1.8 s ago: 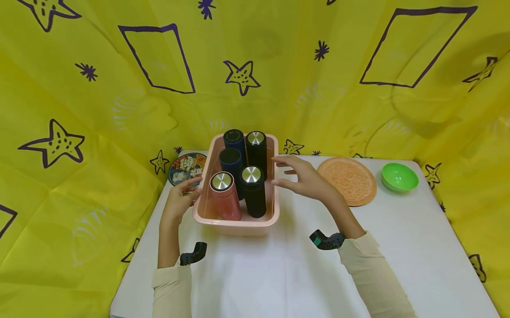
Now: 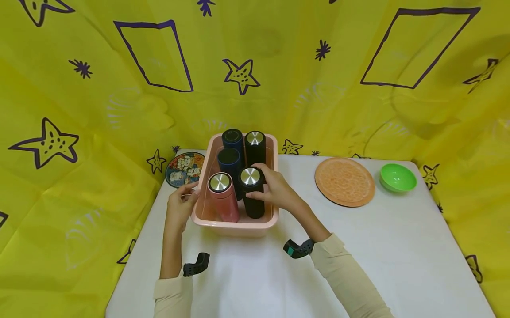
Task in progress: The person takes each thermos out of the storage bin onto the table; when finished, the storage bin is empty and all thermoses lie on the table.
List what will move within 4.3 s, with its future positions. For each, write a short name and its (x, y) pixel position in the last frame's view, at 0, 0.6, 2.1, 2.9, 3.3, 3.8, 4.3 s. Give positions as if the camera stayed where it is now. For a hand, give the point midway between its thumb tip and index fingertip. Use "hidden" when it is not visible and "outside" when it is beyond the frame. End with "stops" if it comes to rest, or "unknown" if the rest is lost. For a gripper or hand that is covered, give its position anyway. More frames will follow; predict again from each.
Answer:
black thermos with silver top: (253, 193) (255, 189) (321, 165) (323, 186) stops
right hand: (252, 181) (255, 175) (330, 145) (331, 171) stops

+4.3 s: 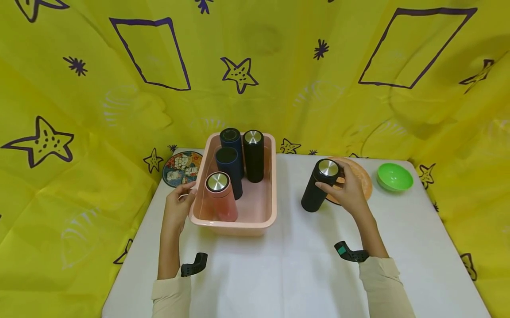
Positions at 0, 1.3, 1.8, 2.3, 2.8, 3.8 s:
right hand: (328, 172) (331, 171) (338, 160) (335, 144) (294, 149) (236, 181)

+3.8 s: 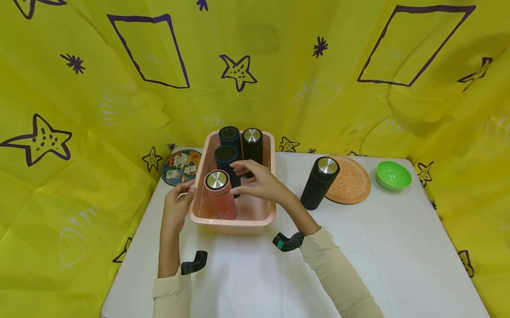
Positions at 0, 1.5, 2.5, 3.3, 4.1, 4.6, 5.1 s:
pink thermos with silver top: (221, 195) (221, 195) (221, 195) (221, 196) (222, 195) (224, 190) (228, 179)
right hand: (236, 179) (222, 186) (220, 187) (220, 188) (221, 188) (223, 180) (227, 167)

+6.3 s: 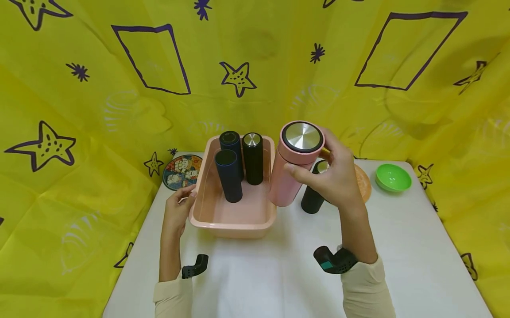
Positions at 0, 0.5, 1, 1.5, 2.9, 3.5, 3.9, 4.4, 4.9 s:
pink thermos with silver top: (293, 164) (316, 178) (336, 189) (340, 194) (344, 190) stops
right hand: (299, 149) (321, 170) (338, 183) (349, 191) (352, 182) stops

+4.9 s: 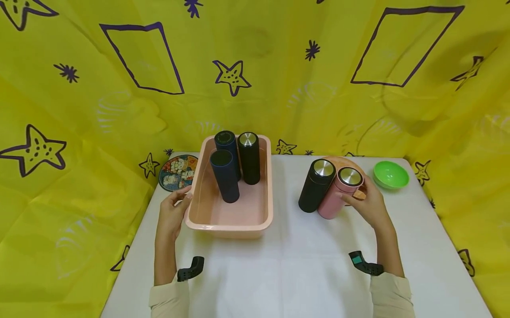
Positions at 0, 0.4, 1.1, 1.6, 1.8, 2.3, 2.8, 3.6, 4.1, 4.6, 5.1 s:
right hand: (350, 184) (353, 181) (361, 169) (369, 147) (358, 135) (308, 125) (275, 127) (257, 135) (254, 140) stops

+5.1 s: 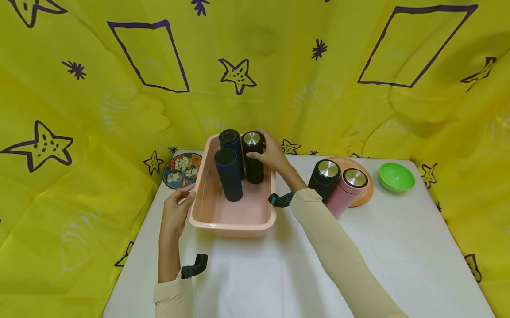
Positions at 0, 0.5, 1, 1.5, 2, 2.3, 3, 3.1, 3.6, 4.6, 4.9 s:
black thermos with silver top: (253, 157) (253, 157) (255, 157) (255, 157) (254, 155) (254, 153) (257, 139) (260, 137) (271, 138) (312, 175) (318, 188)
right hand: (255, 141) (255, 142) (257, 142) (258, 141) (257, 138) (258, 135) (262, 118) (264, 115) (280, 114) (323, 160) (330, 174)

